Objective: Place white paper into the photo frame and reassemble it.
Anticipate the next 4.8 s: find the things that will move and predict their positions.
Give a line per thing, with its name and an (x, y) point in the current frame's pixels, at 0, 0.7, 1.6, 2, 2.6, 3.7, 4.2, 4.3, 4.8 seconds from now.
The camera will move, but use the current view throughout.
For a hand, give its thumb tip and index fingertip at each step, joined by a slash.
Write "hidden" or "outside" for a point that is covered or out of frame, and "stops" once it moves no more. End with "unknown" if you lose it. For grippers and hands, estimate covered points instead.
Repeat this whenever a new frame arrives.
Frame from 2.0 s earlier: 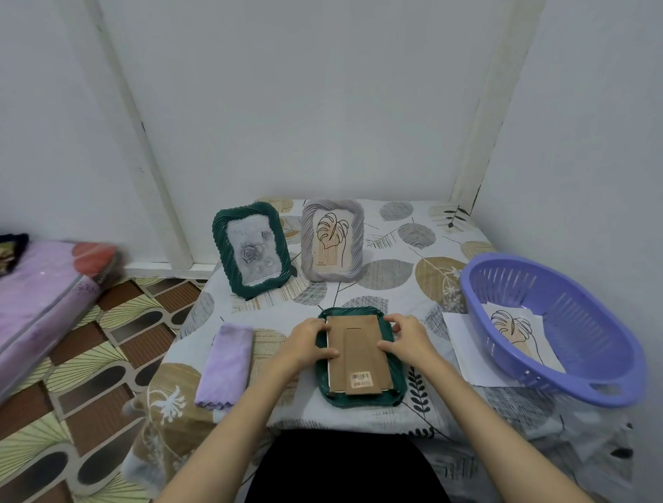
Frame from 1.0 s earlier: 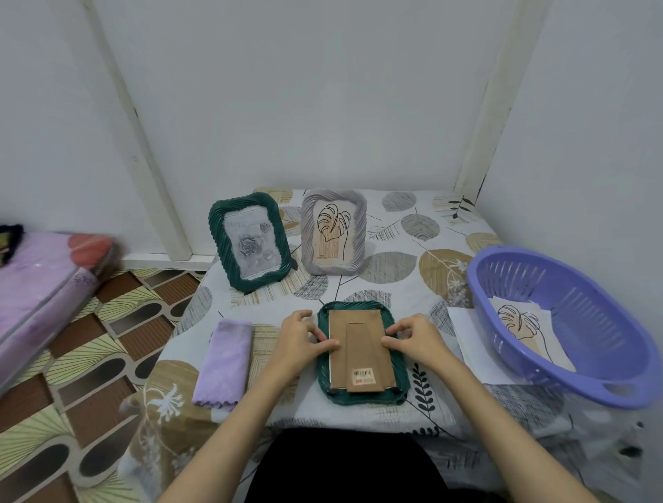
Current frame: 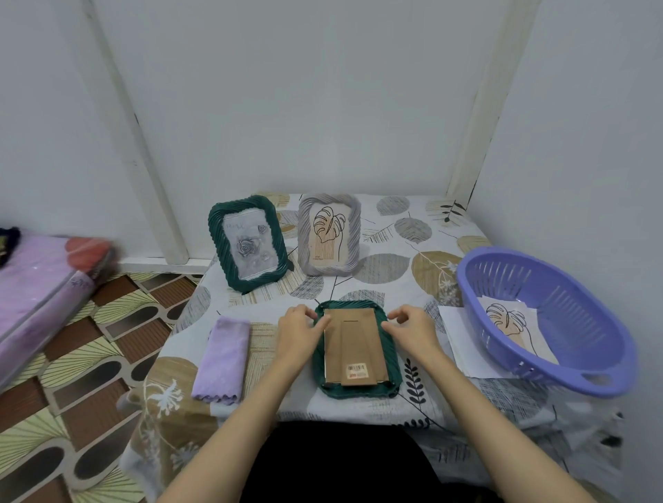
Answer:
left hand: (328, 315)/(315, 318) (335, 318)/(327, 303) (333, 320)/(324, 310) (332, 355)/(315, 359) (337, 374)/(329, 360) (342, 379)/(332, 378) (339, 376)/(333, 374) (337, 377)/(332, 355) (316, 322)/(310, 319)
right hand: (383, 321)/(389, 317) (370, 318)/(367, 301) (375, 319)/(377, 294) (390, 360)/(394, 362) (386, 374)/(384, 361) (385, 371)/(382, 361) (386, 371)/(381, 361) (386, 373)/(382, 357) (370, 364)/(382, 326)

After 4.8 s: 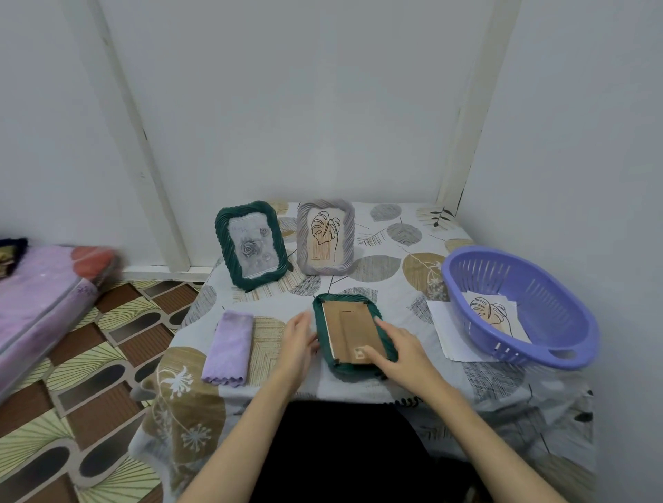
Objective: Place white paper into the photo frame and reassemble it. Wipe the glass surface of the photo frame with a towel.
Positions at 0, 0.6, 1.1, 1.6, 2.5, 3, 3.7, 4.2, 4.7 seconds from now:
green photo frame with cat picture: (353, 335) (372, 313) (340, 337) stops
folded lilac towel: (229, 347) (229, 347) (229, 347) (236, 343) (347, 347) (351, 328) (340, 337) (349, 333) (352, 323)
left hand: (314, 311)/(309, 311) (344, 328)/(328, 320) (333, 363)/(302, 321) (238, 338)/(205, 339) (306, 324)/(302, 313) (324, 380)/(314, 315) (322, 380)/(308, 311) stops
right hand: (363, 346)/(374, 315) (387, 310)/(393, 282) (349, 363)/(370, 330) (352, 368)/(369, 338) (364, 328)/(350, 317) (343, 347)/(346, 326) (329, 344)/(323, 331) (343, 354)/(333, 332) (342, 341)/(335, 323)

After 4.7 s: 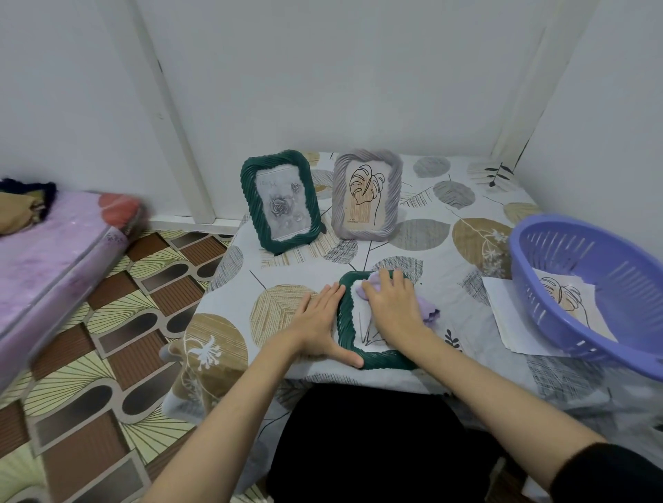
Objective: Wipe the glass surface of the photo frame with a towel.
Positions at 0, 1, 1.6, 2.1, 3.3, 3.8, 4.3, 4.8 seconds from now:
folded lilac towel: (395, 299) (399, 313) (407, 338) (436, 331) (408, 322) (394, 320) (368, 300) (383, 307)
left hand: (362, 363)/(345, 283) (367, 365)/(349, 289) (367, 365)/(349, 288) (367, 366)/(349, 289) (368, 368)/(349, 290) (366, 364)/(349, 289) (365, 364)/(348, 287) (370, 288)/(363, 288)
right hand: (382, 317)/(374, 297) (368, 313)/(373, 316) (377, 347)/(372, 352) (418, 335)/(411, 345) (373, 327)/(376, 320) (374, 318)/(374, 317) (353, 301)/(351, 290) (387, 306)/(390, 302)

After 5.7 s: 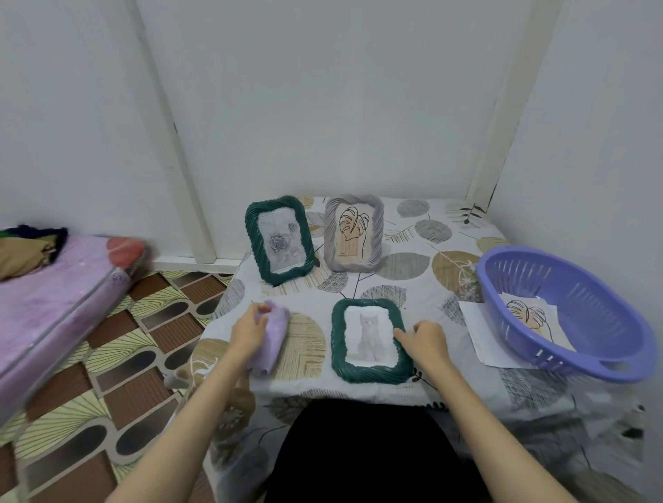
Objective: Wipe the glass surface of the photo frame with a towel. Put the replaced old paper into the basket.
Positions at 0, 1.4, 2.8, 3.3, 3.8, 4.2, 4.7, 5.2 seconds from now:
green photo frame with cat picture: (371, 340) (398, 295) (443, 230) (441, 228) (441, 228) (468, 234) stops
purple plastic basket: (566, 312) (566, 312) (566, 312) (566, 312) (566, 312) (556, 314) (588, 294) (577, 297)
white paper sheet with cat print: (488, 339) (488, 339) (488, 339) (488, 339) (488, 339) (490, 342) (504, 337) (476, 315)
left hand: (266, 311)/(269, 307) (361, 300)/(356, 254) (411, 254)/(412, 215) (402, 256)/(407, 220) (406, 268)/(394, 234) (472, 318)/(462, 298) (496, 346)/(481, 307) (460, 328)/(466, 295)
right hand: (395, 331)/(409, 343) (422, 286)/(445, 237) (457, 246)/(471, 204) (460, 236)/(465, 200) (477, 235)/(482, 206) (606, 320)/(610, 294) outside (662, 330)/(654, 296)

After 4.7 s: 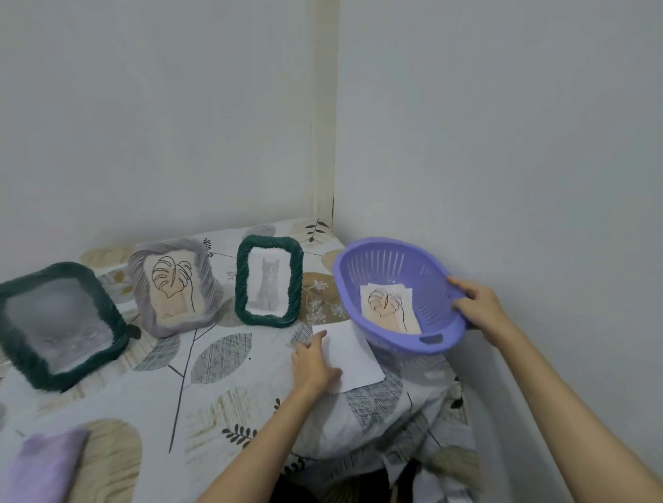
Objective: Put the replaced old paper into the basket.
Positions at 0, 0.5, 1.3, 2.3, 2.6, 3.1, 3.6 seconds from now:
purple plastic basket: (400, 295) (393, 299) (370, 325) stops
white paper sheet with cat print: (348, 356) (315, 346) (280, 294) (371, 334) (368, 340) stops
left hand: (341, 369)/(324, 332) (301, 365)/(303, 327) (274, 319)/(267, 272) (350, 331)/(348, 327) (340, 330)/(344, 326) (317, 324)/(295, 301) (315, 322)/(298, 310)
right hand: (458, 305)/(447, 279) (450, 313)/(441, 284) (389, 297)/(386, 275) (387, 324)/(389, 322) (391, 325)/(388, 326) (421, 321)/(422, 294) (425, 318)/(422, 301)

